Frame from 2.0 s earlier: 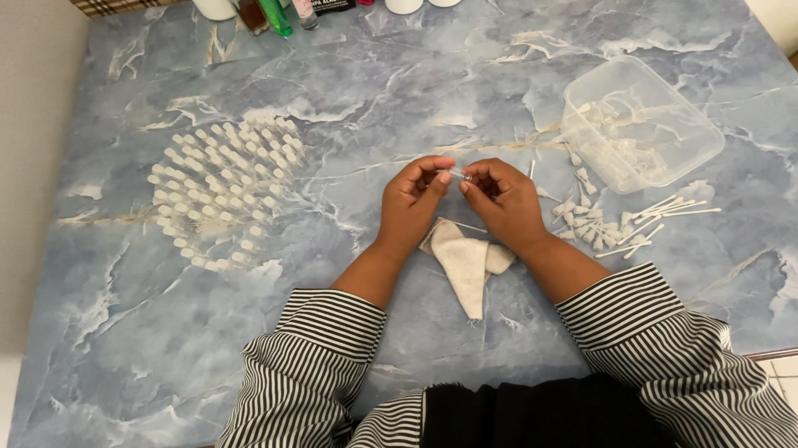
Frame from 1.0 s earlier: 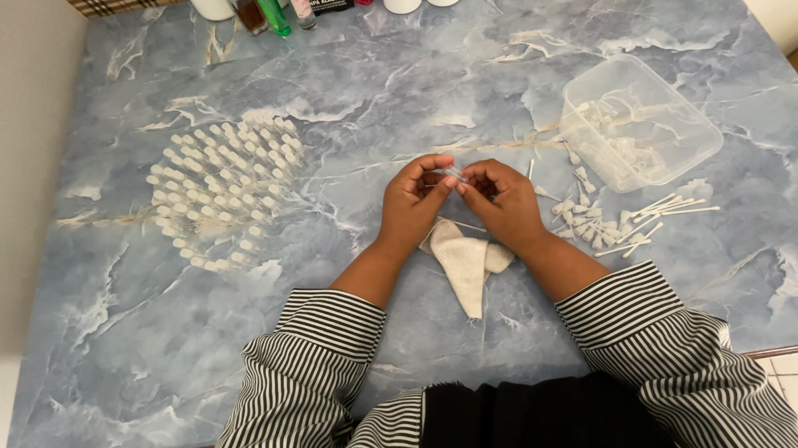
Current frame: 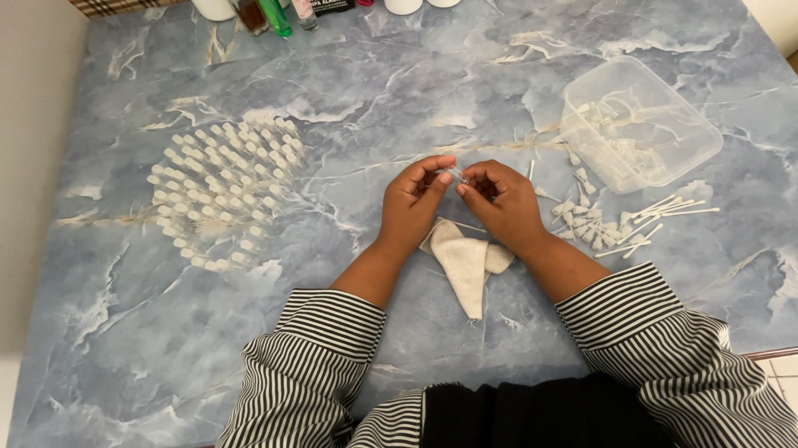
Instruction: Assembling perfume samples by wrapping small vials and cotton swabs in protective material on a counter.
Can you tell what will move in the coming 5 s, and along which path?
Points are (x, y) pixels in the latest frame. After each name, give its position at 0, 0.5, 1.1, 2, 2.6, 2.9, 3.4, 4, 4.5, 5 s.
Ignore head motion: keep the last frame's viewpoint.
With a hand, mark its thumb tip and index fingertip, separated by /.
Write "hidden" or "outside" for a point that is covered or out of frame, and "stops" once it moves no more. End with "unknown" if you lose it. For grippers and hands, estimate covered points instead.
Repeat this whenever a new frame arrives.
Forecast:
small clear vial: (453, 174) (455, 174) (469, 170) (465, 171) stops
left hand: (449, 173)/(451, 157) (444, 169)/(452, 157) (453, 175)/(460, 165) (463, 186)/(461, 163) stops

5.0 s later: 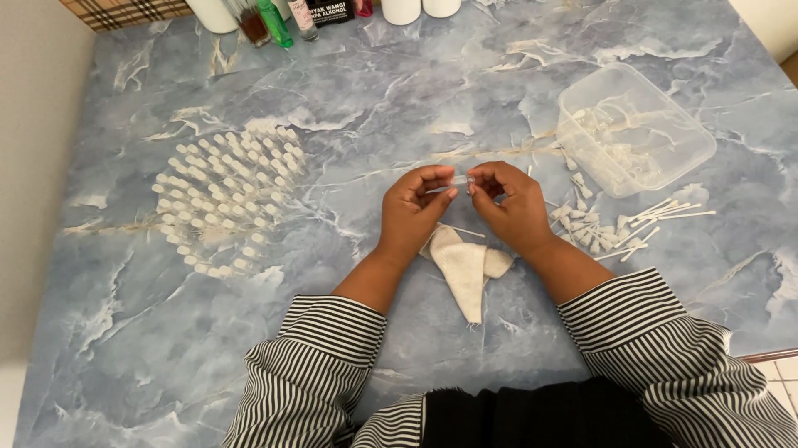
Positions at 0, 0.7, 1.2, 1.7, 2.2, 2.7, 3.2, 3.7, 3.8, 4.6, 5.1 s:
small clear vial: (460, 180) (467, 181) (437, 174) (438, 173) (442, 173) (452, 178) (449, 179) (449, 174) (450, 172) (462, 174) (447, 165)
cream cloth: (464, 266) (464, 266) (463, 267) (459, 229) (482, 190) (470, 198) (476, 190) (472, 184) (469, 191) (462, 205) (453, 198)
left hand: (456, 190)/(449, 169) (463, 193)/(462, 174) (443, 177)/(441, 157) (443, 179)/(440, 158) (448, 183)/(444, 163) (455, 189)/(451, 170) (454, 189)/(450, 171) (455, 188)/(451, 167) (453, 186)/(448, 164) (463, 191)/(459, 173) (452, 177)/(448, 162)
right hand: (470, 187)/(470, 174) (469, 185)/(471, 171) (447, 243)/(457, 225) (461, 212)/(466, 211) (507, 161)/(502, 163) (464, 200)/(474, 163) (487, 188)/(490, 174) (486, 176)/(479, 172) (477, 184)/(472, 174) (467, 185)/(473, 168) (453, 167)/(457, 155)

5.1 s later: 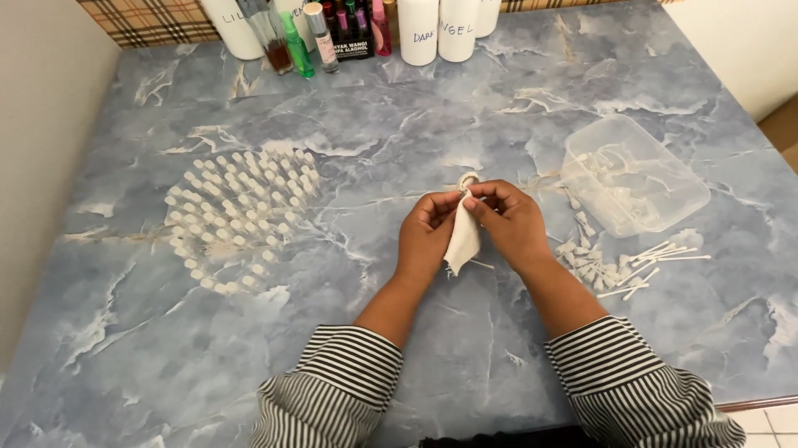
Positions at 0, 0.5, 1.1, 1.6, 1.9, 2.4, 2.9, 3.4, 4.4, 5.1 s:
right hand: (467, 199)/(471, 188) (464, 211)/(471, 195) (471, 206)/(476, 194) (472, 206)/(475, 193) (469, 207)/(473, 189) (462, 215)/(467, 196) (464, 216)/(466, 198) stops

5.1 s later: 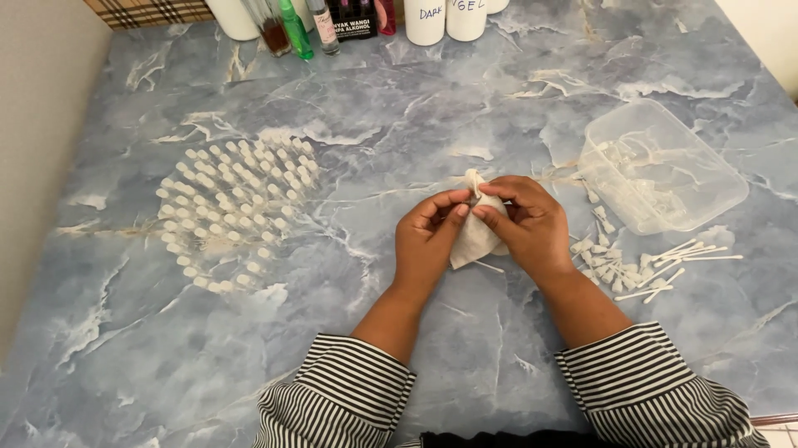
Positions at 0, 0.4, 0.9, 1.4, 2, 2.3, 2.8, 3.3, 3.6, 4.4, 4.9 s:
small clear vial: (471, 200) (472, 203) (459, 197) (460, 196) (463, 201) (470, 202) (464, 202) (468, 201) (466, 200) (447, 196) (448, 196)
cream cloth: (478, 227) (478, 228) (475, 222) (474, 225) (474, 220) (475, 226) (480, 215) (477, 232) (477, 235) (491, 252) (491, 252)
white cotton swab: (483, 265) (483, 265) (483, 265) (483, 265) (483, 265) (483, 265) (483, 265) (483, 265) (483, 265) (483, 265) (465, 282)
left hand: (466, 205)/(467, 190) (471, 206)/(470, 193) (458, 201)/(459, 189) (459, 203)/(459, 189) (466, 208)/(460, 191) (473, 207)/(465, 192) (473, 207)/(463, 194) (474, 207)/(463, 194) (471, 207)/(463, 193) (449, 200)/(449, 180) (451, 199)/(447, 181)
right hand: (476, 211)/(484, 191) (476, 213)/(483, 191) (471, 213)/(474, 199) (476, 208)/(483, 191) (471, 211)/(474, 198) (475, 211)/(480, 189) (478, 205)/(482, 194) (478, 207)/(481, 187) (477, 204)/(482, 186) (465, 274)/(464, 262) (460, 270)/(468, 268)

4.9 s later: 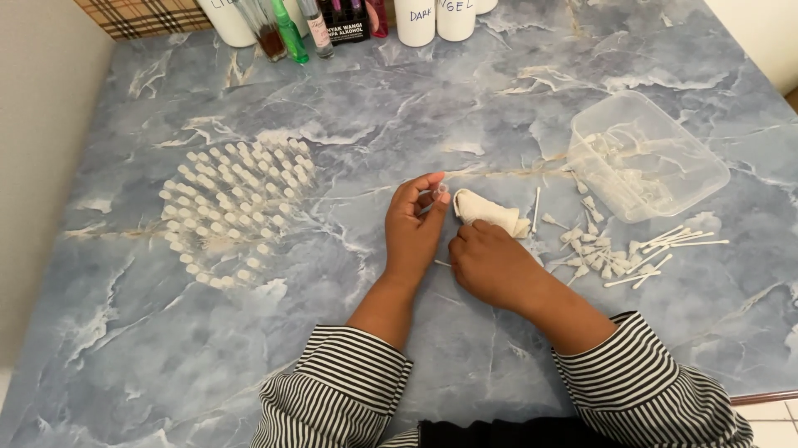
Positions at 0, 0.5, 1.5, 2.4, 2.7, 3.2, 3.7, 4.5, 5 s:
small clear vial: (440, 190) (431, 185) (449, 199) (453, 201) (454, 202) (453, 200) (456, 199) (456, 203) (453, 207)
white cotton swab: (453, 266) (452, 226) (473, 202) (476, 199) (476, 203) (474, 209) (480, 211) (478, 227) (470, 235)
left hand: (443, 193)/(439, 176) (435, 191)/(433, 174) (458, 208)/(453, 186) (460, 206)/(460, 189) (459, 206)/(461, 191) (460, 209)/(462, 191) (463, 209)/(464, 192) (462, 210)/(465, 195) (460, 210)/(462, 200)
right hand: (455, 263)/(463, 261) (460, 220)/(460, 216) (474, 207)/(473, 196) (482, 200)/(480, 200) (486, 202)/(484, 202) (489, 203)/(490, 202) (495, 200)/(496, 202) (493, 201)/(494, 199) (489, 204)/(490, 201)

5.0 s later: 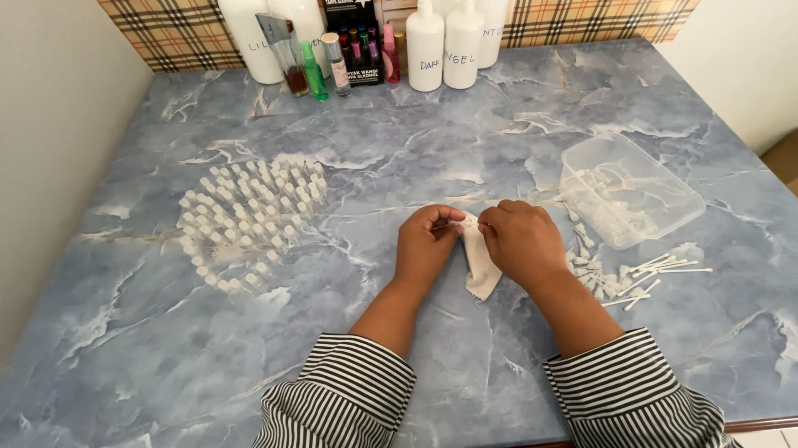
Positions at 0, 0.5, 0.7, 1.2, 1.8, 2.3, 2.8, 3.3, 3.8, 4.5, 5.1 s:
cream cloth: (480, 259) (480, 259) (480, 259) (480, 259) (480, 259) (480, 259) (480, 259) (481, 257) (494, 293) stops
white cotton swab: (471, 224) (473, 225) (474, 225) (470, 226) (461, 233) (466, 229) (470, 231) (464, 284) stops
left hand: (460, 227)/(463, 217) (462, 229)/(466, 218) (463, 230)/(466, 217) (462, 229)/(465, 217) (454, 224)/(461, 217) (456, 224)/(461, 217) (453, 219)/(451, 207) (459, 217)/(451, 200) (460, 219)/(457, 198) (456, 231)/(458, 208) (458, 238)/(454, 201)
right hand: (487, 225)/(488, 223) (488, 223)/(489, 221) (487, 220)/(489, 219) (487, 225)/(489, 224) (482, 231)/(480, 228) (483, 225)/(483, 224) (487, 228)/(488, 226) (469, 236)/(469, 218) (463, 235)/(467, 228) (462, 241)/(463, 216) (466, 247)/(465, 220)

